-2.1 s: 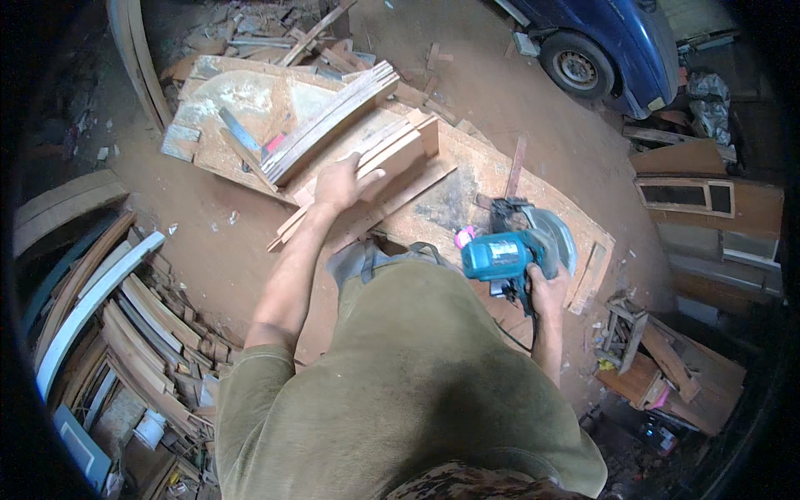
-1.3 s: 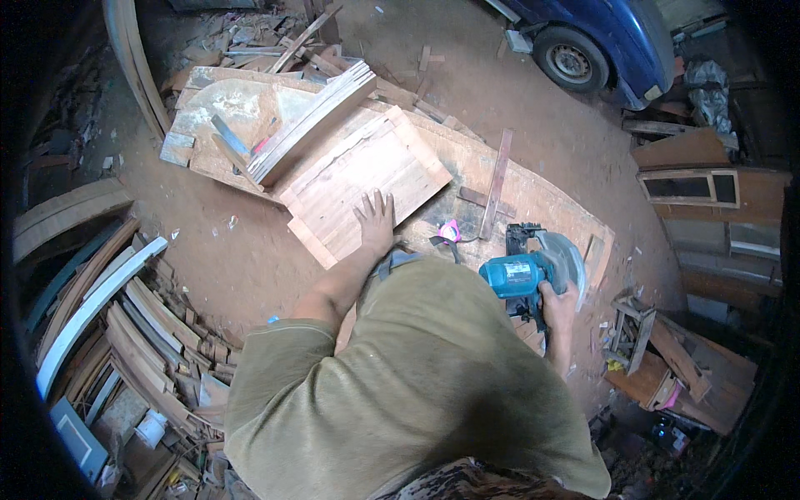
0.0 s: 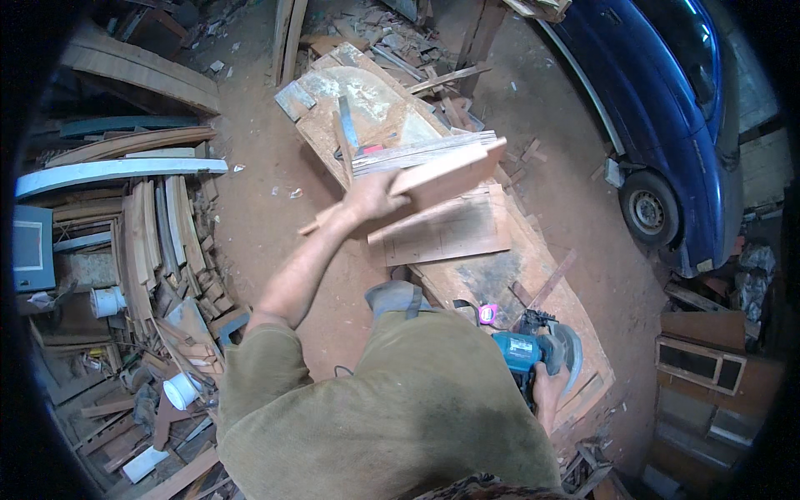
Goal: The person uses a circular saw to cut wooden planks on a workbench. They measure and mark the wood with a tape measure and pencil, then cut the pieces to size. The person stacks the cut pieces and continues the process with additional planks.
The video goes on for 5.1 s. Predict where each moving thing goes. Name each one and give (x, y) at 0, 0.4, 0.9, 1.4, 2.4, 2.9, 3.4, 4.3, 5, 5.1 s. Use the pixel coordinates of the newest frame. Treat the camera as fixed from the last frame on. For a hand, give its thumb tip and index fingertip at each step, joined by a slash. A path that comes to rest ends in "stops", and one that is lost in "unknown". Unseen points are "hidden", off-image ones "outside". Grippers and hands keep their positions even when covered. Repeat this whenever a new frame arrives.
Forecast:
teal circular saw: (538, 350) (535, 351) (540, 373) (542, 354) (551, 375) (552, 370) (547, 384) (547, 312) (509, 234) (507, 232)
wide wooden panel: (412, 187) (370, 85) (372, 102) (365, 109) stops
wide wooden panel: (444, 230) (444, 230) (444, 230) (434, 229) (456, 262) (427, 239) (432, 242) (438, 231) (418, 241) (418, 242)
left hand: (405, 200)/(402, 174) (361, 94)/(365, 78) (370, 116)/(372, 98) (449, 221)/(442, 194) (454, 268)/(445, 250) (432, 271)/(433, 251) (438, 240)/(431, 205) (456, 232)/(446, 213) (472, 219)/(462, 215) (472, 218)/(464, 214)
right hand: (541, 365)/(546, 353) (535, 369)/(543, 358) (533, 393)/(540, 382) (539, 379)/(544, 366) (553, 389)/(556, 384) (553, 385)/(556, 381) (541, 398)/(545, 393) (552, 330)/(557, 323) (513, 252)/(521, 248) (512, 248)/(518, 244)

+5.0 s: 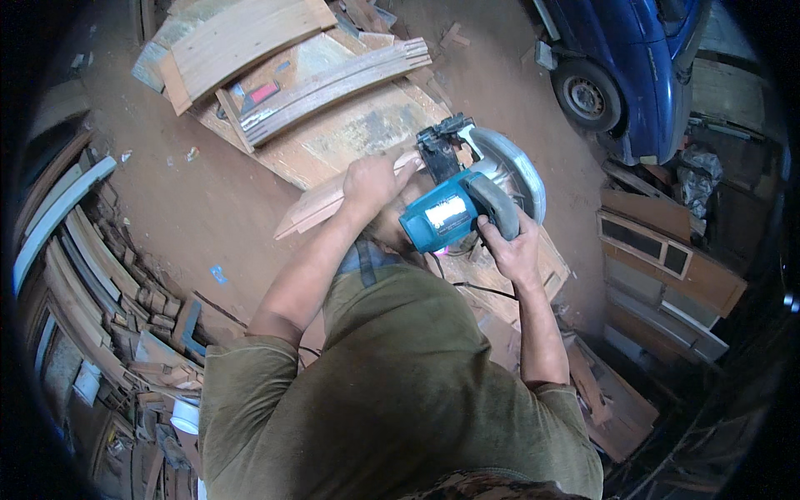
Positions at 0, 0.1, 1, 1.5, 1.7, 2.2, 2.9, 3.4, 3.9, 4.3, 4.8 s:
teal circular saw: (472, 194) (471, 194) (462, 187) (458, 186) (458, 186) (454, 178) (449, 164) (454, 170) (486, 252) (519, 305) (505, 313)
wide wooden panel: (350, 195) (350, 195) (347, 196) (345, 196) (344, 196) (345, 194) (344, 193) (343, 193) (372, 175) (384, 171) (384, 154)
left hand: (416, 165)/(400, 155) (417, 164)/(402, 153) (413, 166)/(402, 158) (413, 164)/(402, 160) (413, 165)/(402, 162) (412, 169)/(403, 161) (406, 176)/(403, 160) (407, 176)/(401, 165) (407, 172)/(389, 151) (384, 168)/(368, 145) (341, 193)/(332, 165)
right hand: (483, 221)/(489, 210) (482, 218)/(486, 207) (479, 215)/(484, 199) (477, 212)/(481, 195) (476, 210)/(480, 194) (472, 202)/(477, 187) (468, 189)/(473, 172) (471, 200)/(471, 182) (497, 271)/(501, 257) (524, 307)/(533, 296) (505, 298)/(512, 294)

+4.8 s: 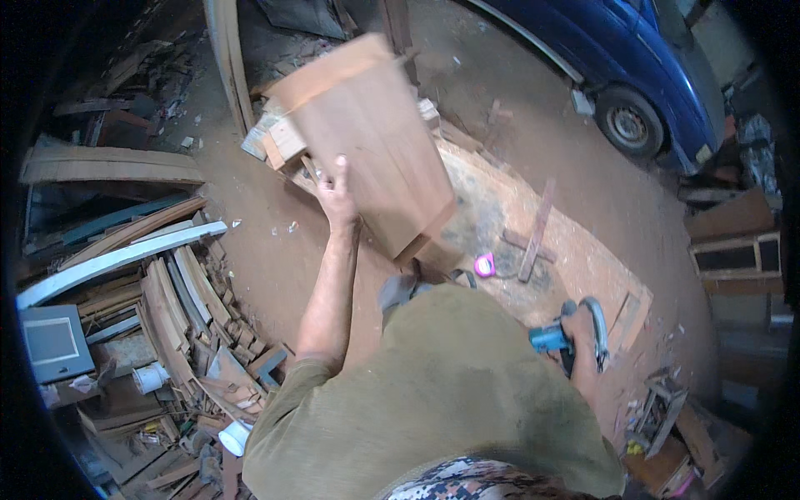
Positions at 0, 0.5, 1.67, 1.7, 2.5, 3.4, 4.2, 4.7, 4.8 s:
teal circular saw: (569, 335) (573, 333) (444, 183) (442, 183) (431, 184) (424, 179) (419, 170) (412, 161) (417, 162)
wide wooden panel: (369, 144) (402, 236) (400, 226) (400, 227) (391, 231) stops
left hand: (343, 162)/(344, 156) (382, 225)/(383, 228) (437, 211)/(430, 202) (439, 208)/(431, 202) (437, 202)/(434, 203) (436, 205)/(433, 206) (437, 207)/(434, 205) (435, 214)/(435, 200) (436, 214)/(436, 203)
right hand: (564, 316)/(573, 314) (572, 320)/(581, 317) (479, 209)/(487, 203) (477, 209)/(484, 203) (466, 210)/(473, 202) (457, 204)/(467, 194) (451, 196)/(463, 187) (446, 189)/(454, 177) (450, 194)/(458, 183)

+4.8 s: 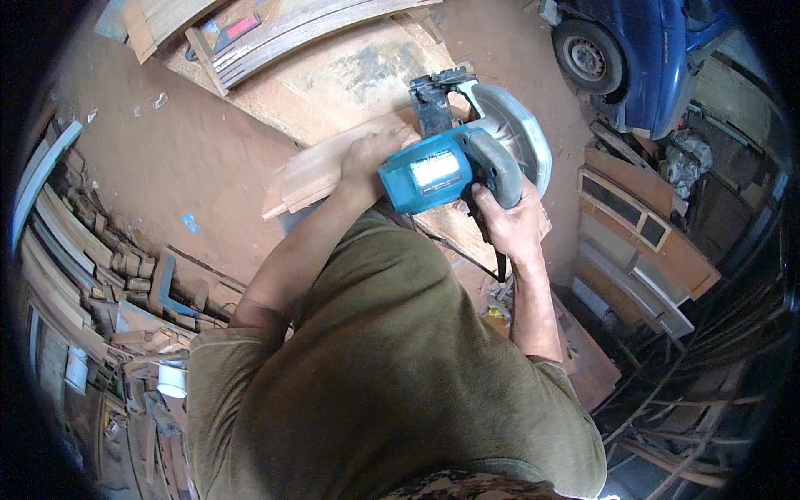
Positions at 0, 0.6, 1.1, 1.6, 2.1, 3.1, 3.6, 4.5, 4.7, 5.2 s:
teal circular saw: (464, 155) (504, 236) (520, 238) (499, 228) stops
wide wooden panel: (338, 162) (368, 148) (414, 148) (401, 169) (272, 14) outside stops
metal try square with red handle: (231, 30) (231, 30) (231, 30) (231, 30) (231, 30) (231, 30) (231, 30) (231, 30) (197, 55) (162, 113)
wooden stick tool with metal crosspiece: (206, 61) (206, 61) (206, 61) (206, 61) (204, 61) (201, 60) (167, 96) (402, 122) (420, 127) (349, 41)
left hand: (408, 152)/(406, 131) (410, 149)/(397, 122) (399, 164)/(383, 139) (434, 196)/(407, 165) (283, 17)/outside (213, 40)/(187, 50) (179, 83)/(171, 104) (219, 69)/(225, 79) (207, 52)/(192, 66) (171, 105)/(170, 106)
right hand: (476, 191)/(481, 165) (512, 243)/(514, 232) (468, 220)/(472, 216) (452, 200)/(466, 177) (440, 158)/(454, 138) (397, 176)/(408, 160) (393, 164)/(404, 147) (378, 156)/(380, 160) (405, 167)/(404, 177) (329, 77)/(336, 86)

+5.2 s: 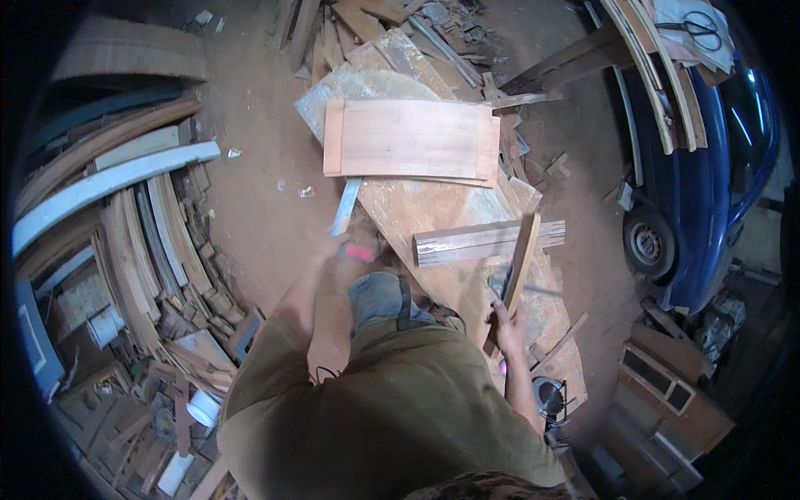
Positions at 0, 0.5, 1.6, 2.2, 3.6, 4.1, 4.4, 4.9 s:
metal try square with red handle: (345, 235) (249, 226) (411, 141) (411, 139) (532, 82) (687, 105) hidden hidden
wooden stick tool with metal crosspiece: (515, 278) (472, 173) hidden hidden hidden hidden hidden hidden
left hand: (356, 234)/(348, 229) (251, 238)/(244, 229) (407, 161)/(403, 141) (404, 162)/(400, 140) (526, 73)/(536, 90) (325, 209)/(327, 218) (315, 279)/(320, 286) (438, 237)/(428, 214)
right hand: (501, 302)/(500, 306) (461, 192)/(468, 186) unknown

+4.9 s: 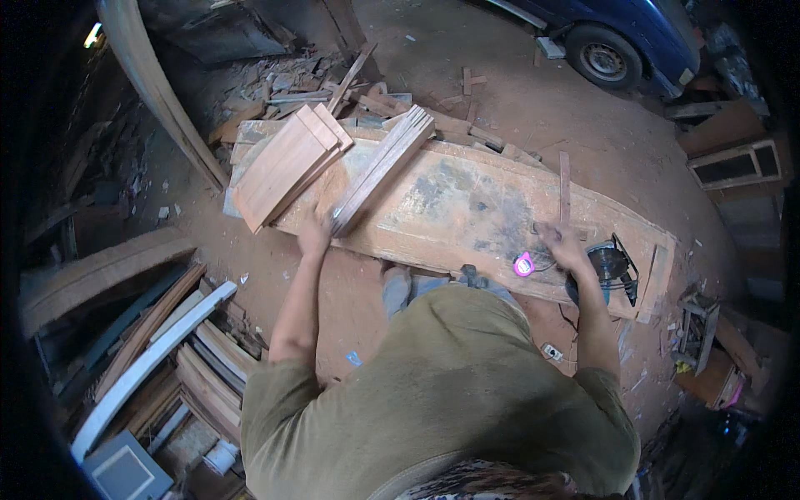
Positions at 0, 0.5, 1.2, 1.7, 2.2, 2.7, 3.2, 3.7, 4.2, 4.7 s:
pair of narrow wooden planks: (386, 171) (400, 190) (408, 191) (406, 188) (412, 188) (410, 189) (406, 196) (431, 218) (432, 218) (430, 224)
pair of narrow wooden planks: (376, 164) (376, 164) (349, 171) (333, 175) stops
wooden T-square: (564, 204) (561, 213) (560, 200) (509, 225) (486, 231) (520, 219) (564, 224) (519, 205) (438, 209) (440, 208)
pink tape measure: (524, 264) (524, 264) (524, 264) (524, 264) (524, 264) (524, 264) (524, 264) (524, 264) (524, 264) (532, 244)
left hand: (328, 211)/(315, 204) (413, 228)/(390, 210) (343, 184)/(333, 168) (416, 211)/(394, 171) (410, 209)/(401, 179) (403, 215)/(388, 177) (407, 208)/(401, 183) (440, 232)/(427, 204) (452, 247)/(434, 206) (453, 239)/(428, 204)
right hand: (541, 237)/(544, 224) (543, 258)/(549, 251) (555, 222)/(562, 215) (536, 259)/(543, 245) (525, 264)/(529, 248) (532, 258)/(538, 248) (560, 251)/(567, 249) (532, 249)/(541, 231) (469, 244)/(472, 226) (525, 249)/(539, 232)

